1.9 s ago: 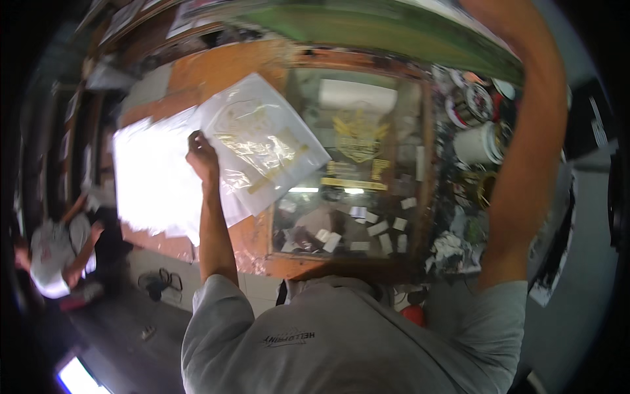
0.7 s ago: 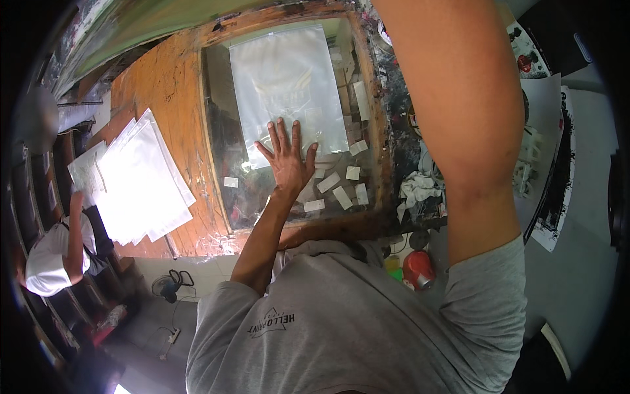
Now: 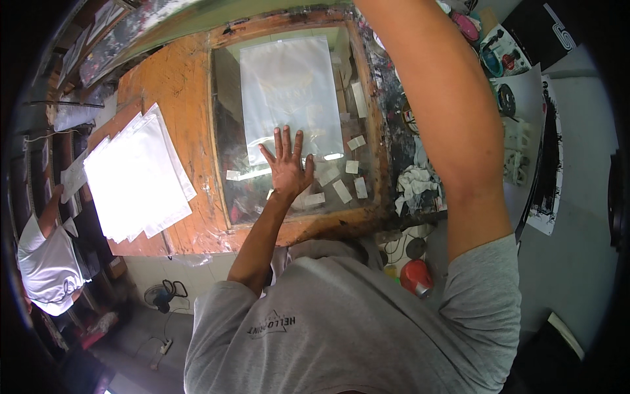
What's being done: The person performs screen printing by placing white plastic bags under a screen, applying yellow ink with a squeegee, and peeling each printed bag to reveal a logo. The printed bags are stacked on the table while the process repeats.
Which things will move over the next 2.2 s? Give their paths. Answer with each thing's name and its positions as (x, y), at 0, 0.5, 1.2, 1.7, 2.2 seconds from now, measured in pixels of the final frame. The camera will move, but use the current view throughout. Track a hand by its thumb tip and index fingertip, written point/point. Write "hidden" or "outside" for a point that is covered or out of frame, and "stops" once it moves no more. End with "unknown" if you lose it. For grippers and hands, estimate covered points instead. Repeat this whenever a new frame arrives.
green mesh printing screen frame: (162, 20) (280, 90) (282, 95) stops
ink-stained squeegee: hidden (295, 115) (293, 98) (299, 149) (283, 64)
left hand: (309, 157)/(300, 132) (255, 186)/(264, 175) (276, 184)/(279, 185) (273, 180)/(279, 175) (273, 187)/(276, 186)
right hand: outside (294, 119)/(287, 96) (294, 107)/(280, 95) (299, 151)/(282, 132) (280, 71)/(267, 50)

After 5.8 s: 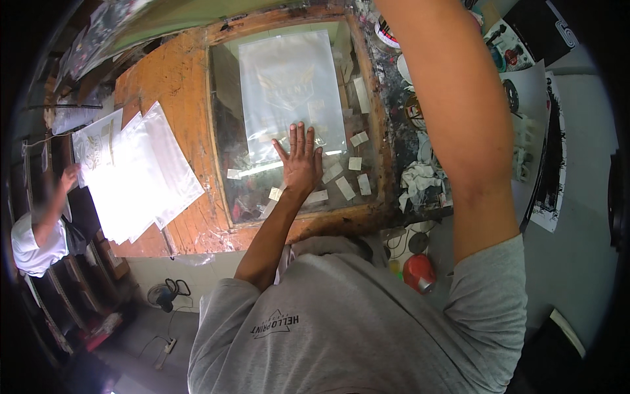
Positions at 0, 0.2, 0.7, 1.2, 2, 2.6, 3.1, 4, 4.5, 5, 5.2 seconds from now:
green mesh printing screen frame: (157, 18) (231, 3) (287, 91) (288, 88) (285, 91) (185, 8) outside outside (204, 4) (176, 12) outside
ink-stained squeegee: hidden hidden (304, 135) (295, 102) (298, 127) outside hidden hidden hidden hidden hidden
white plastic bag: (291, 97) (291, 97) hidden hidden hidden (255, 69) (214, 83) (76, 122) stops
white plastic bag: hidden hidden hidden hidden hidden hidden hidden (269, 91) (288, 91) (291, 96) (297, 91)
left hand: (319, 151)/(312, 130) (317, 147)/(308, 127) (271, 174)/(276, 171) (274, 176)/(281, 175) (261, 183)/(271, 185) (229, 67)/(231, 67) (188, 108)/(187, 104) (318, 119)/(313, 96) (316, 143)/(306, 119) (319, 149)/(311, 127) (317, 148)/(308, 129)
right hand: outside outside (303, 137)/(283, 119) (295, 112)/(276, 89) (295, 133)/(272, 111) outside unknown

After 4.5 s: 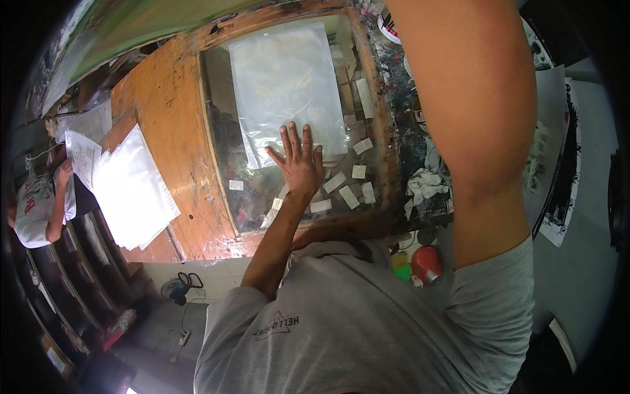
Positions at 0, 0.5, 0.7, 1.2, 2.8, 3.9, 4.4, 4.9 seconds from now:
green mesh printing screen frame: (164, 34) (135, 49) (187, 21) (284, 94) (287, 93) (181, 128) (220, 53) (255, 8)
white plastic bag: (286, 95) (289, 100) (295, 96) hidden hidden (238, 152) (299, 103) (162, 133)
left hand: (318, 148)/(306, 125) (321, 155)/(312, 133) (318, 156)/(308, 136) (275, 192)/(281, 190) (282, 190)/(285, 189) (181, 153)/(196, 121) (249, 74)/(245, 72) (123, 185)/(118, 187)

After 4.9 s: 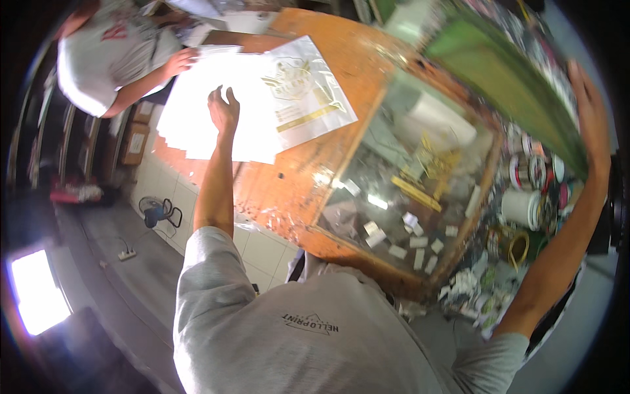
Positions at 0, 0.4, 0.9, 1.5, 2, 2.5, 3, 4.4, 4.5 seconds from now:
green mesh printing screen frame: (498, 113) (503, 103) (500, 105) (517, 122) (512, 107) (504, 87) (502, 95) (489, 188) (477, 178)
ink-stained squeegee: hidden (572, 103) hidden hidden hidden hidden hidden (483, 189) (474, 207)
white plastic bag: hidden (236, 133) (265, 143) (430, 153) (453, 165) (448, 172) (445, 175) (452, 238) (452, 238)
left hand: (234, 89)/(225, 86) (225, 111)/(208, 107) (267, 145)/(241, 133) (433, 188)/(438, 166) (421, 209)/(427, 187) (416, 216)/(426, 198) (416, 217)/(428, 198) (410, 212)/(406, 183) (410, 220)/(408, 189)

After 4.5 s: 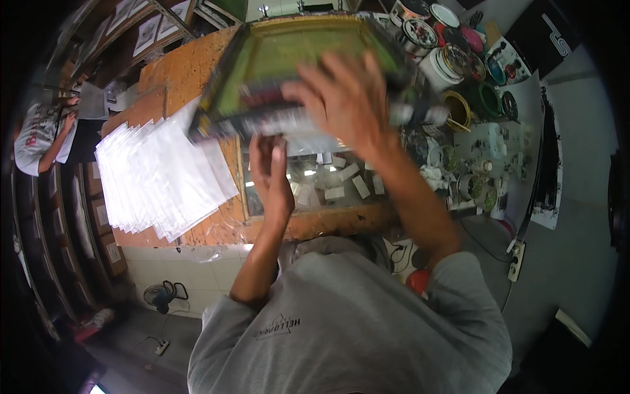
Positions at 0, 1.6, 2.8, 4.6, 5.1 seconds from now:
green mesh printing screen frame: (310, 69) (307, 88) outside hidden hidden
white plastic bag: (315, 141) hidden (223, 105) hidden hidden
white plastic bag: (192, 177) (192, 177) (192, 177) (315, 88) (315, 93)
left hand: (283, 152)/(274, 129) (284, 171)/(287, 177) (178, 110)/(176, 110) (330, 153)/(325, 132) (329, 143)/(312, 123)
right hand: (288, 93)/(304, 74) (315, 102)/(300, 80) outside unknown

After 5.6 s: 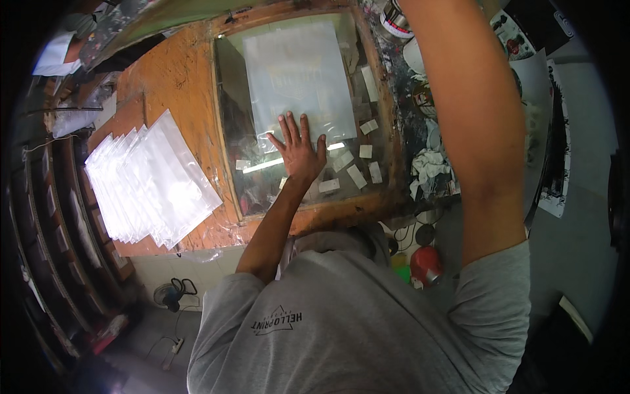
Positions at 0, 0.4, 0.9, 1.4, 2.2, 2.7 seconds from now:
green mesh printing screen frame: (143, 20) (283, 58) (296, 79) (291, 78) (297, 80) (295, 82)
ink-stained squeegee: hidden (301, 92) (284, 18) (308, 133) (299, 85) (288, 38)
left hand: (322, 137)/(303, 116) (265, 175)/(261, 146) (285, 174)/(289, 175) (287, 170)/(288, 171) (281, 170)/(286, 167) (280, 175)/(285, 174)
right hand: outside (274, 102)/(282, 68) (284, 23)/(273, 14) (313, 146)/(297, 129) (299, 92)/(284, 69) (289, 50)/(276, 29)

